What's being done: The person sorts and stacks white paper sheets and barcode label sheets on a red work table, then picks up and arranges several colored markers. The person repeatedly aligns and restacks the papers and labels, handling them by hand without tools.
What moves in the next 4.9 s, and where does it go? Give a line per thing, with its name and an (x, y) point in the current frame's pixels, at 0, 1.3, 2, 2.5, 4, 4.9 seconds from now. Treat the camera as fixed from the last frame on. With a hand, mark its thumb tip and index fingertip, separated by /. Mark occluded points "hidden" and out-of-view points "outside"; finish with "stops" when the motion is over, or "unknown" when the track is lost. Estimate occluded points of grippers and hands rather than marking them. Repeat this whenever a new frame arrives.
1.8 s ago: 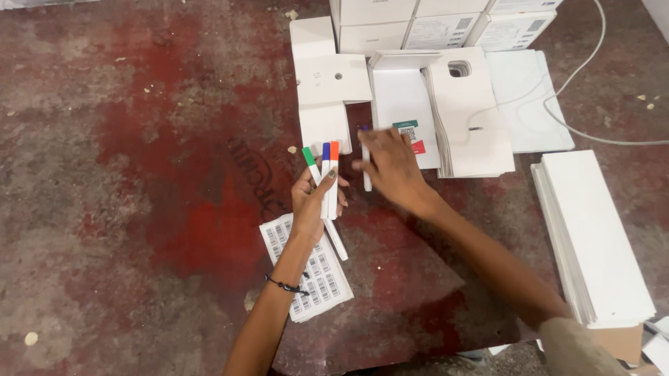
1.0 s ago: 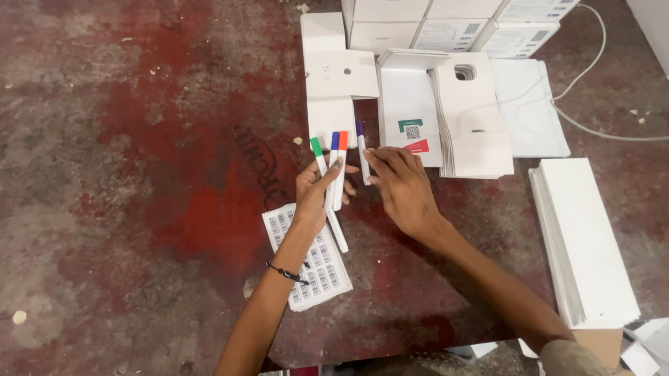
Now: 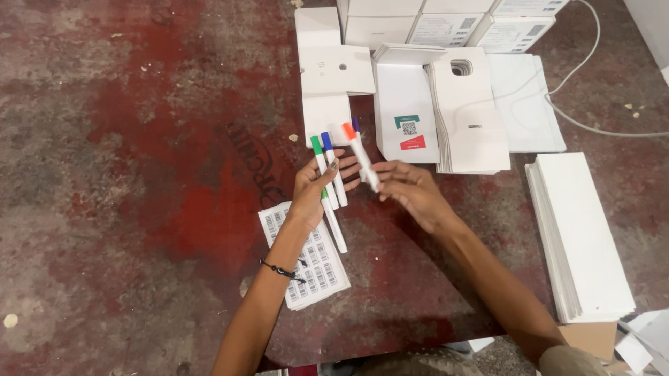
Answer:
light-green-capped white marker: (334, 222) (334, 222) (338, 220) (385, 163) (370, 152) (370, 152)
blue-capped white marker: (336, 169) (340, 172) (329, 171) (322, 167) (382, 143) (376, 150)
left hand: (336, 163)/(344, 151) (338, 164)/(348, 159) (330, 161)/(340, 155) (320, 160)/(329, 150) (334, 162)/(338, 145) (341, 169)/(348, 145)
right hand: (381, 189)/(373, 172) (347, 197)/(346, 170) (340, 225)/(350, 204) (388, 184)/(395, 183) (387, 174)/(391, 170) (344, 215)/(341, 190)

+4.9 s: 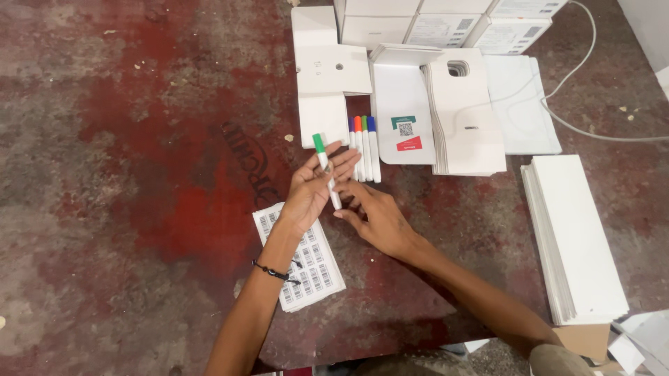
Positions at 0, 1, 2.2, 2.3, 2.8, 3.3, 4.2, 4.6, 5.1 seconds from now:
green-capped white marker: (327, 171) (355, 151) (346, 158) stops
barcode label sheet: (299, 254) (299, 254) (394, 226) (398, 223) (405, 214) (404, 212) (404, 212) (404, 212) hidden
barcode label sheet: hidden hidden (355, 249) (355, 249) (355, 249) (355, 249) (324, 260) (336, 265) (401, 213)
stack of barcode label sheets: (298, 257) (298, 257) (321, 270) (324, 270) stops
left hand: (333, 168)/(340, 143) (345, 184)/(351, 168) (333, 222)/(328, 208) (335, 222)/(331, 206) (339, 223)/(336, 202) (333, 222)/(340, 205) (305, 203)/(321, 201) (302, 199)/(320, 201) (311, 205)/(318, 210)
right hand: (336, 214)/(334, 189) (363, 209)/(366, 195) (418, 275)/(404, 244) (428, 272)/(402, 241) (436, 263)/(413, 230) (388, 287)/(390, 250) (348, 305)/(334, 288) (376, 289)/(375, 286) (416, 252)/(397, 235)

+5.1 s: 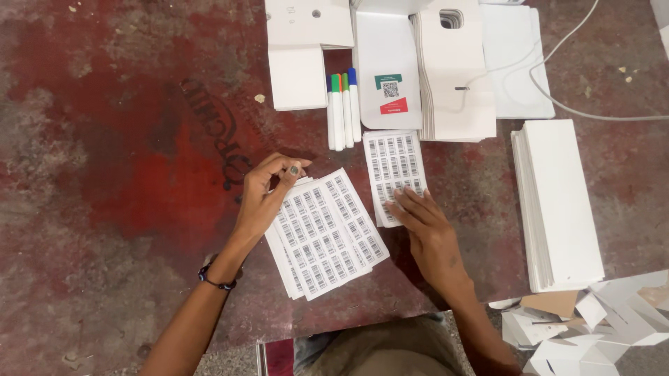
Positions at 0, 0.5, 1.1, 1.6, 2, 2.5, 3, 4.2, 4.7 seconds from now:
barcode label sheet: (318, 239) (318, 239) (305, 236) (406, 174) (397, 175) (377, 184) stops
barcode label sheet: hidden hidden hidden (332, 229) (332, 229) (332, 229) (315, 240) (351, 223) (406, 182)
left hand: (298, 166)/(305, 172) (299, 168)/(305, 175) (295, 171)/(305, 168) (285, 163)/(305, 169) (287, 164)/(307, 167) (288, 165)/(301, 182) (286, 167)/(301, 178) (285, 168)/(295, 184) (286, 169)/(301, 184)
right hand: (410, 219)/(391, 201) (369, 249)/(374, 204) (348, 281)/(324, 255) (442, 214)/(433, 203) (417, 219)/(402, 203) (371, 260)/(372, 219) (327, 299)/(323, 251) (402, 245)/(401, 237) (415, 225)/(404, 218)

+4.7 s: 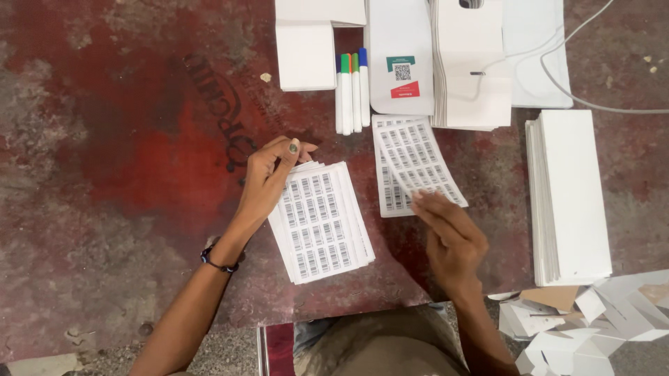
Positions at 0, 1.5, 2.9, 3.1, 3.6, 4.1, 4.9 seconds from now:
barcode label sheet: (420, 164) (401, 161) (401, 161) hidden hidden hidden hidden
barcode label sheet: (316, 223) (316, 223) (355, 219) (399, 172) (404, 161) stops
right hand: (425, 210)/(415, 202) (371, 232)/(366, 202) (401, 244)/(393, 248) (428, 207)/(416, 204) (418, 200)/(404, 186) (374, 236)/(364, 206) (329, 271)/(312, 243)

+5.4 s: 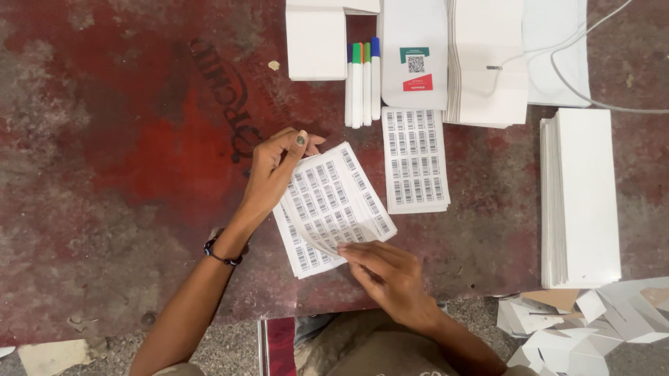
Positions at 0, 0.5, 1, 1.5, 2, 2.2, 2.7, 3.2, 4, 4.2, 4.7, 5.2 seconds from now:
barcode label sheet: (327, 209) (325, 212) (349, 205) (360, 217) (418, 180) (416, 169) (419, 165) hidden hidden hidden hidden hidden
barcode label sheet: hidden hidden hidden hidden (338, 259) (325, 272) (363, 246) (409, 168) (407, 164) stops
barcode label sheet: hidden hidden hidden hidden (370, 205) (370, 205) (370, 205) (370, 205) (370, 205) (370, 205) (339, 211) (327, 215)
left hand: (303, 136)/(314, 155) (304, 136)/(315, 157) (313, 156)/(327, 138) (338, 219)/(304, 162) (321, 247)/(307, 231) (308, 261)/(295, 249) (334, 240)/(333, 219) (400, 207)/(375, 170) (405, 216)/(388, 174) (405, 214)/(390, 172) (315, 260)/(293, 235) (307, 255)/(278, 224)
right hand: (351, 263)/(345, 248) (361, 261)/(347, 251) (401, 239)/(395, 228) (390, 258)/(407, 233) (448, 192)/(461, 169) (442, 182)/(452, 155) (438, 199)/(451, 166) (427, 194)/(438, 160) (423, 219)/(434, 181) (424, 216)/(433, 178) (354, 256)/(356, 223) (332, 272)/(331, 231)

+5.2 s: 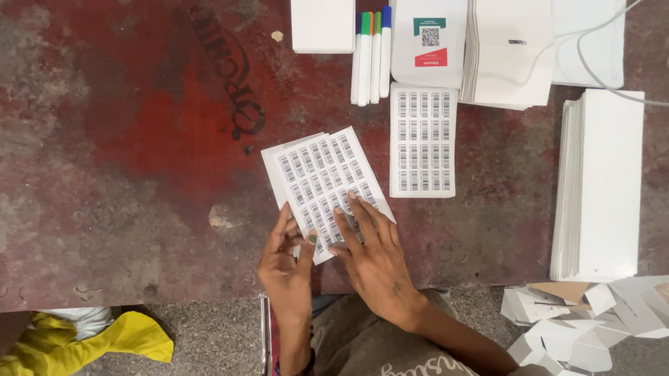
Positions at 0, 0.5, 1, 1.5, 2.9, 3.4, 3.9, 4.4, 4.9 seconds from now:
barcode label sheet: (332, 194) (333, 196) (385, 171) (439, 148) (427, 139) (427, 139) (427, 139) hidden hidden
barcode label sheet: hidden hidden hidden (352, 186) (346, 183) (345, 188) (409, 165) (419, 147) (415, 145)
left hand: (314, 235)/(286, 202) (278, 239)/(275, 224) (351, 215)/(337, 189) (419, 210)/(403, 170) (347, 217)/(319, 182) (336, 226)/(313, 193) (406, 205)/(390, 174) (410, 204)/(390, 171) (404, 206)/(388, 175)
right hand: (338, 253)/(339, 212) (351, 249)/(352, 206) (395, 238)/(405, 198) (434, 210)/(452, 168) (375, 239)/(376, 209) (375, 246)/(371, 214) (439, 222)/(436, 198) (447, 208)/(443, 186) (438, 203)/(434, 183)

